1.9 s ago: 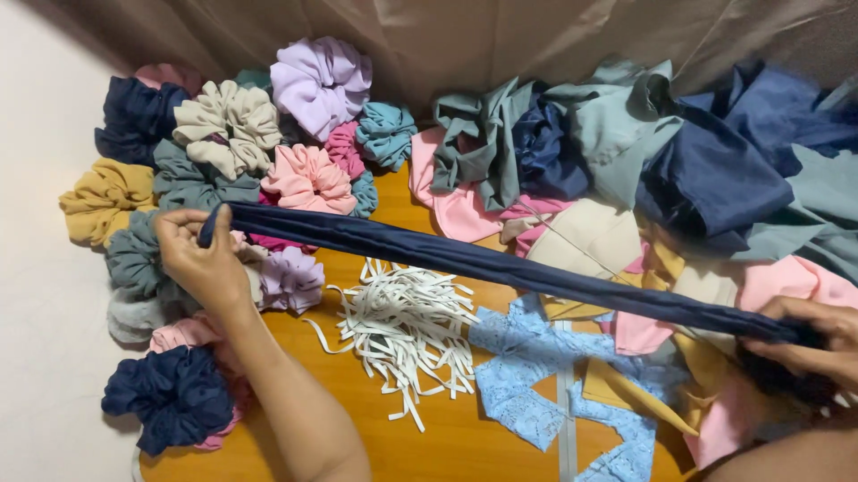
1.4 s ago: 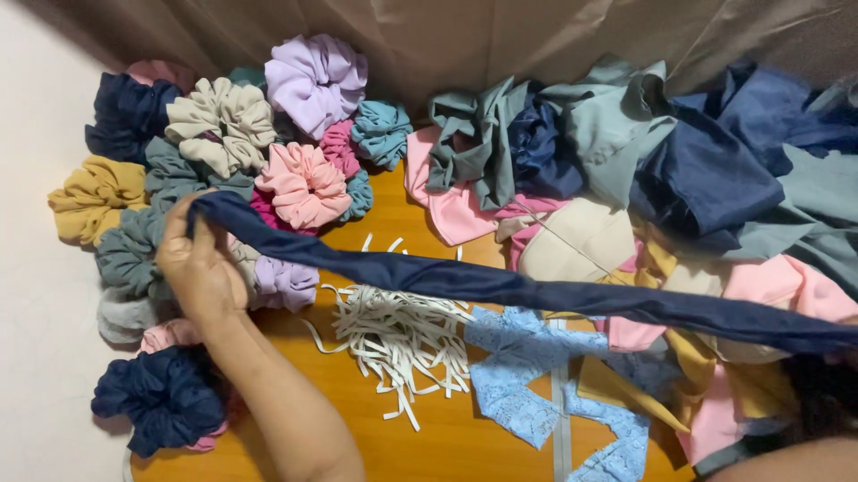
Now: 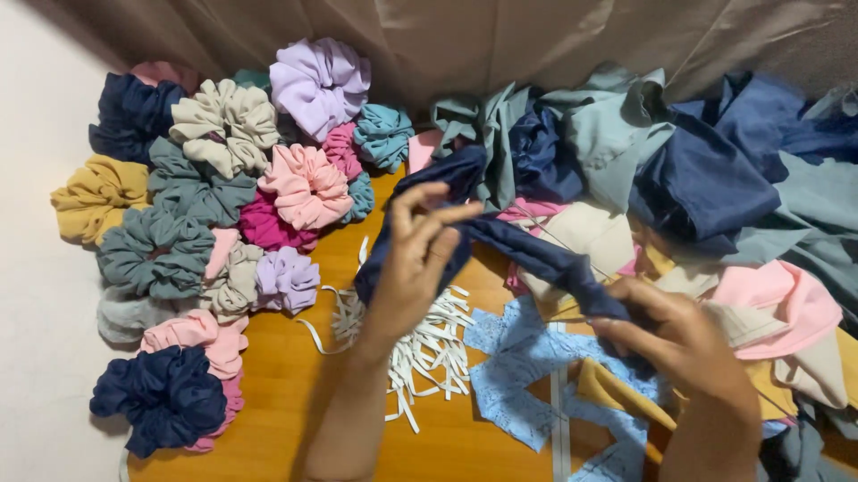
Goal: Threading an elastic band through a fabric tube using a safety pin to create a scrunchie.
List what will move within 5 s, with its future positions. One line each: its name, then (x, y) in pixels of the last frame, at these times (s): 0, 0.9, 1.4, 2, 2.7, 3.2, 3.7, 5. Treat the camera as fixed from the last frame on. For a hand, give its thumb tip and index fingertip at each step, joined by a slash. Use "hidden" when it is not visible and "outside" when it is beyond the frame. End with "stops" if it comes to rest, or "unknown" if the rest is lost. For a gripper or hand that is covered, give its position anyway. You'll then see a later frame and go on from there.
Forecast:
navy satin fabric tube: (489, 230) (440, 223) (488, 244) (447, 231) (452, 235) (474, 212) (465, 218) (435, 189)
left hand: (458, 231)/(479, 211) (283, 176)/(291, 176) (487, 249)/(491, 183) (484, 292)/(489, 281) (469, 300)/(472, 281) (448, 260)/(468, 242) (445, 230)/(469, 169) (457, 219)/(469, 170)
right hand: (599, 332)/(595, 321) (766, 331)/(747, 321) (662, 311)/(664, 291) (663, 320)/(670, 310) (644, 285)/(647, 275) (616, 295)/(610, 278) (543, 286)/(543, 266) (549, 263)/(549, 240)

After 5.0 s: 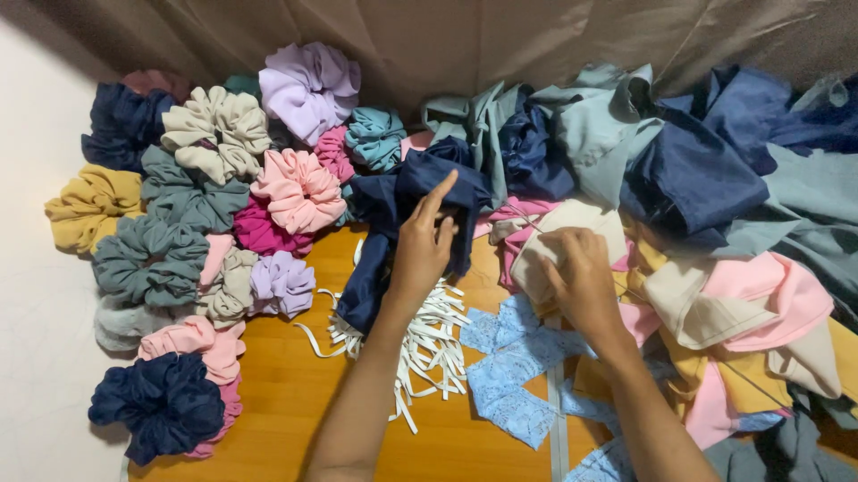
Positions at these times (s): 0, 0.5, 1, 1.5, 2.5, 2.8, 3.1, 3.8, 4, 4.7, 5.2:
white elastic strip: hidden hidden hidden (452, 263) (491, 237) (512, 251) (489, 243) (488, 238) (480, 228) stops
thin metal wire threader: (543, 237) (569, 255) (570, 255) (582, 253) (537, 311) (549, 359) (533, 346) (549, 348) (548, 346) (525, 341) (524, 339)
left hand: (448, 220)/(458, 171) (421, 251)/(441, 255) (420, 284)/(415, 283) (449, 222)/(448, 219) (485, 237)/(468, 225) (510, 251)/(494, 235) (499, 243)/(488, 231) (482, 239)/(511, 249) (489, 237)/(499, 219) (487, 223)/(487, 217) (491, 227)/(494, 218)
right hand: (542, 261)/(541, 239) (557, 257)/(554, 245) (560, 260)/(557, 245) (576, 255)/(570, 238) (539, 310)/(532, 294) (531, 265)/(529, 251) (513, 238)/(513, 242) (527, 226)/(530, 231) (526, 227)/(529, 232) (534, 225)/(536, 224) (541, 219)/(542, 222)

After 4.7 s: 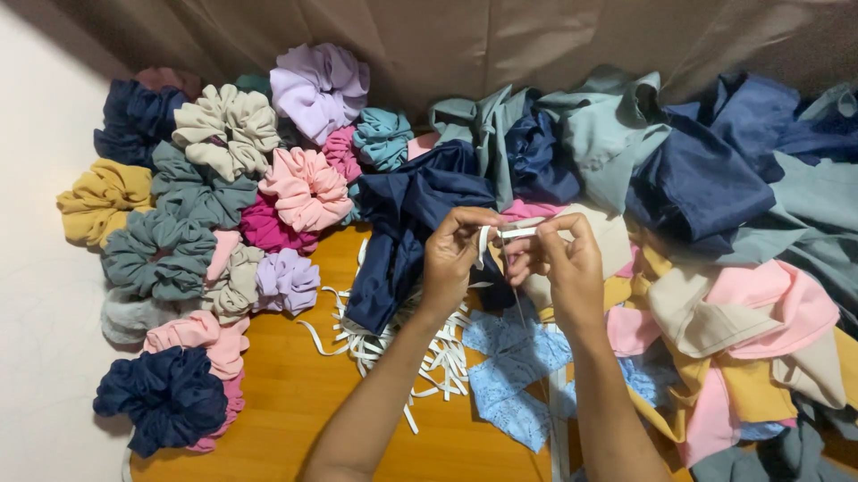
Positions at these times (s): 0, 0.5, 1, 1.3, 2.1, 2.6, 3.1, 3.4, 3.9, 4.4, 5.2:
white elastic strip: (491, 232) (492, 233) (487, 237) (478, 246) (501, 217) (495, 221) (490, 219) (492, 223) (498, 228) (504, 226) (506, 224)
right hand: (541, 227)/(542, 227) (547, 222)/(548, 225) (527, 222)/(532, 217) (505, 249)/(489, 241) (503, 242)/(501, 230) (508, 231)/(511, 190) (495, 238)/(496, 230) (502, 231)/(500, 225) (502, 226)/(501, 223) (508, 229)/(502, 227) (511, 230)/(502, 228)

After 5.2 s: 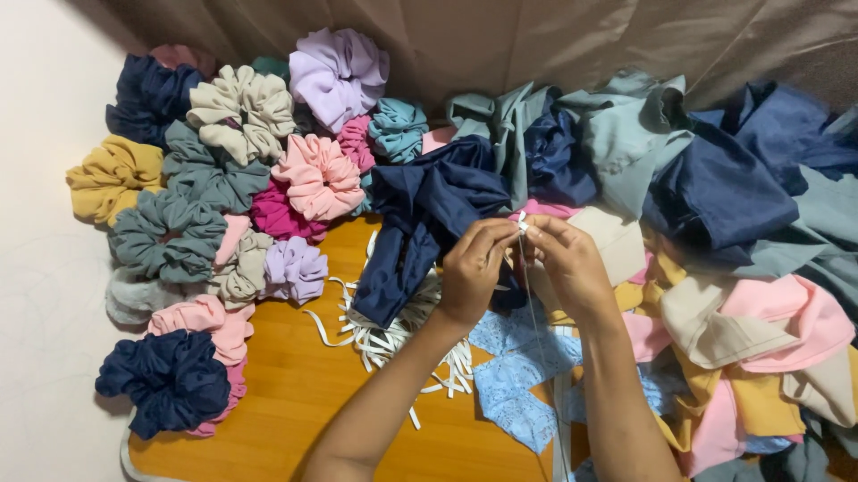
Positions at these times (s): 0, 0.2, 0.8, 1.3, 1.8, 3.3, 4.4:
white elastic strip: (521, 224) (521, 224) (529, 230) (533, 229) (532, 246) (530, 231) (579, 254)
thin metal wire threader: (539, 340) (540, 340) (551, 342) (550, 342) (551, 348) (558, 353) (574, 370)
left hand: (520, 228)/(520, 227) (520, 228)/(518, 229) (513, 234)/(510, 237) (521, 238)/(519, 212) (530, 246)/(529, 237) (539, 246)/(532, 240) (561, 269)/(551, 271)
right hand: (526, 230)/(517, 227) (527, 229)/(520, 227) (542, 226)/(545, 209) (549, 222)/(545, 205) (537, 234)/(535, 232) (543, 223)/(538, 215) (608, 224)/(642, 225)

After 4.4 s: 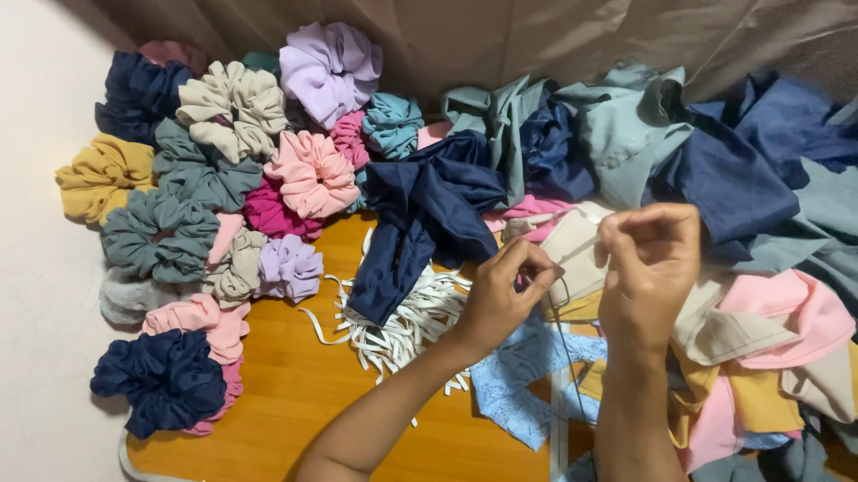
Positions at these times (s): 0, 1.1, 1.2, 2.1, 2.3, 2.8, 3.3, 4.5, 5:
white elastic strip: (576, 250) (554, 235) (550, 242) (569, 243) (535, 250) (535, 280) (537, 288) (534, 294) (522, 294)
thin metal wire threader: (571, 368) (571, 366) (566, 367) (575, 368) (568, 370) (576, 368) (578, 344) (565, 355) (545, 334)
left hand: (558, 266)/(548, 268) (550, 265)/(545, 255) (540, 255)/(537, 246) (562, 273)/(555, 263) (543, 252)/(540, 237) (523, 250)/(521, 240) (500, 231)/(497, 224) (497, 235)/(494, 229) (454, 215)/(449, 207)
right hand: (606, 220)/(640, 221) (571, 220)/(575, 210) (558, 235)/(555, 220) (574, 219)/(577, 237) (545, 245)/(561, 248) (548, 318)/(549, 321) (586, 357)/(586, 363) (577, 358)/(581, 355) (589, 377)/(588, 373)

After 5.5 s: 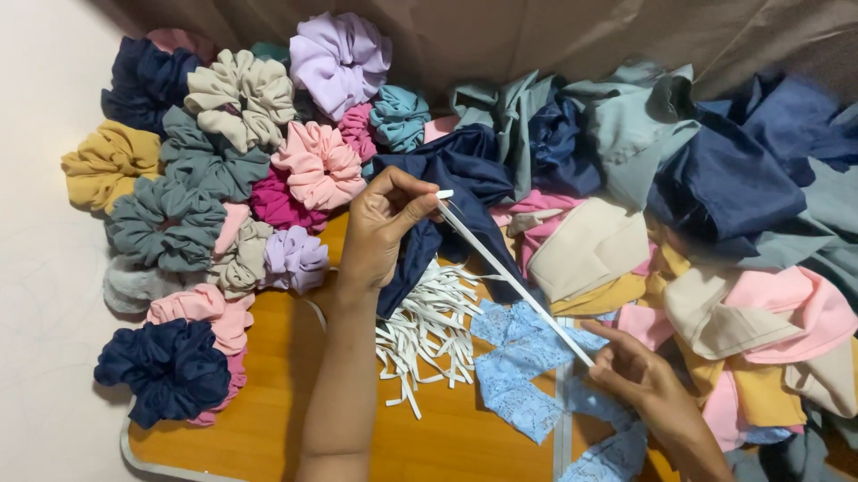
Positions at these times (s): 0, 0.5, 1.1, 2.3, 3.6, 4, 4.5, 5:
navy satin fabric tube: (449, 181) (449, 181) (449, 181) (435, 182) (435, 191) (445, 217) (440, 213) (445, 228)
white elastic strip: (516, 284) (508, 286) (512, 281) (624, 342) (623, 341) (626, 335) hidden hidden
thin metal wire threader: (536, 308) (531, 310) (531, 295) (636, 351) (634, 349) hidden hidden hidden
left hand: (436, 198)/(430, 191) (425, 198)/(415, 190) (415, 186)/(405, 178) (480, 234)/(475, 230) (505, 253)/(509, 251) (575, 305)/(587, 301) (566, 294)/(584, 233) (567, 308)/(587, 306)
right hand: (590, 367)/(582, 321) (584, 375)/(572, 375) (608, 376)/(595, 383) (731, 427)/(710, 431) (711, 402)/(689, 406) (631, 341)/(616, 348) (623, 335)/(600, 323) (617, 333)/(599, 298)

